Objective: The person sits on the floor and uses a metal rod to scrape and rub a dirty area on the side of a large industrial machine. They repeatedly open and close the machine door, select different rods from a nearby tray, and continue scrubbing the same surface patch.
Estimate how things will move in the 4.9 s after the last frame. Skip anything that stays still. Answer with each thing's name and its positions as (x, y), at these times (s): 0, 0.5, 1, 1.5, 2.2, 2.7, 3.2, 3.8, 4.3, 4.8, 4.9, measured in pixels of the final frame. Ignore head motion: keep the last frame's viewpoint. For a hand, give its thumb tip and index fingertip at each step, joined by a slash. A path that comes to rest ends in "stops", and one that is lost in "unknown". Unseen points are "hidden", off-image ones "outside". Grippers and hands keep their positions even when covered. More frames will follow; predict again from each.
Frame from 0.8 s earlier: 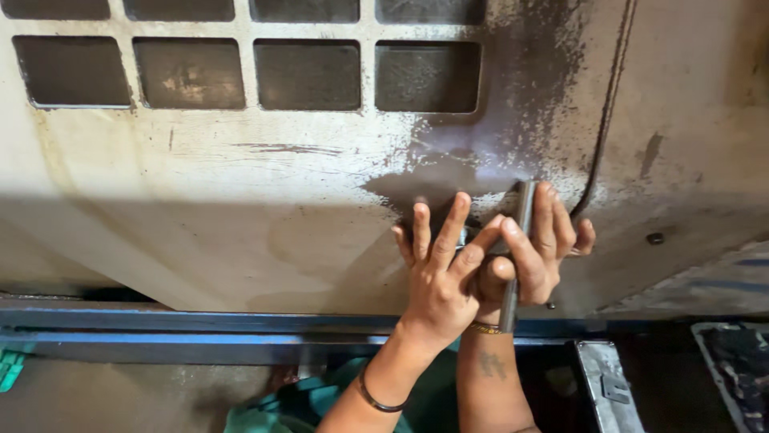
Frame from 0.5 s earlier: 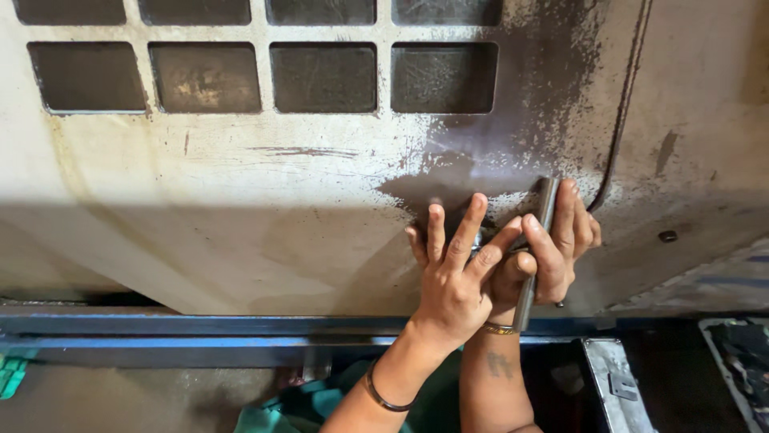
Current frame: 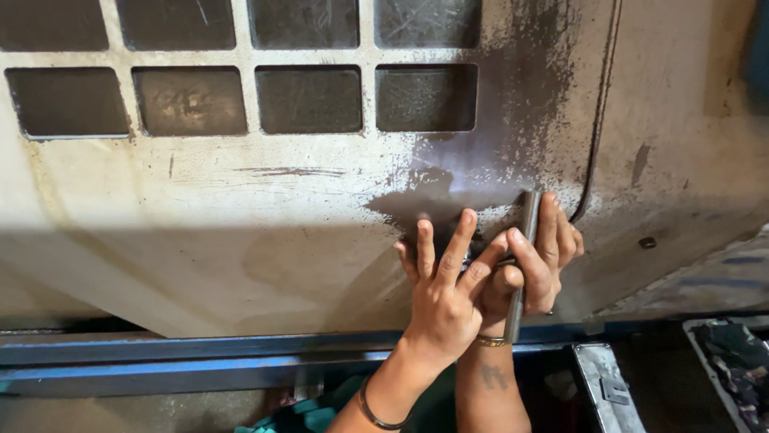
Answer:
steel rod: (523, 267) (521, 258) (519, 252) (523, 269) (504, 288) (496, 290) (492, 293) stops
left hand: (483, 267)/(505, 239) (475, 268)/(497, 244) (482, 264)/(486, 239) (481, 267)/(479, 247) (479, 274)/(484, 255) (477, 280)/(479, 254) (475, 283)/(473, 266) (470, 283)/(467, 276) (465, 282)/(464, 277) stops
right hand: (513, 278)/(512, 233) (511, 270)/(511, 227) (507, 269)/(495, 228) (508, 281)/(497, 237) (485, 299)/(481, 251) (480, 304)/(475, 252) (479, 301)/(472, 255) (481, 301)/(469, 260) stops

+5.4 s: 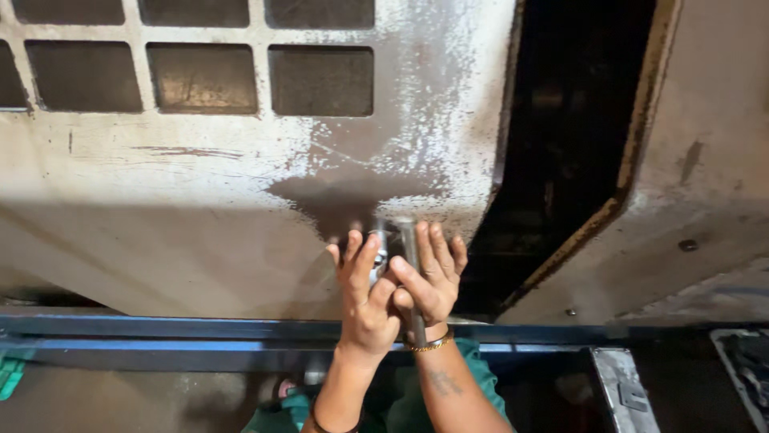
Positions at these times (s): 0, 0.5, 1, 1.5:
white sliding machine door with grid window: (190, 152) (30, 148) outside outside
steel rod: (412, 284) (331, 322) (391, 196) (343, 139)
left hand: (400, 276)/(398, 264) (254, 262)/(260, 243) (183, 263)/(183, 239) (179, 268)/(178, 247)
right hand: (399, 297)/(396, 255) (324, 354)/(300, 295) (371, 163)/(358, 156) (342, 101)/(334, 89)

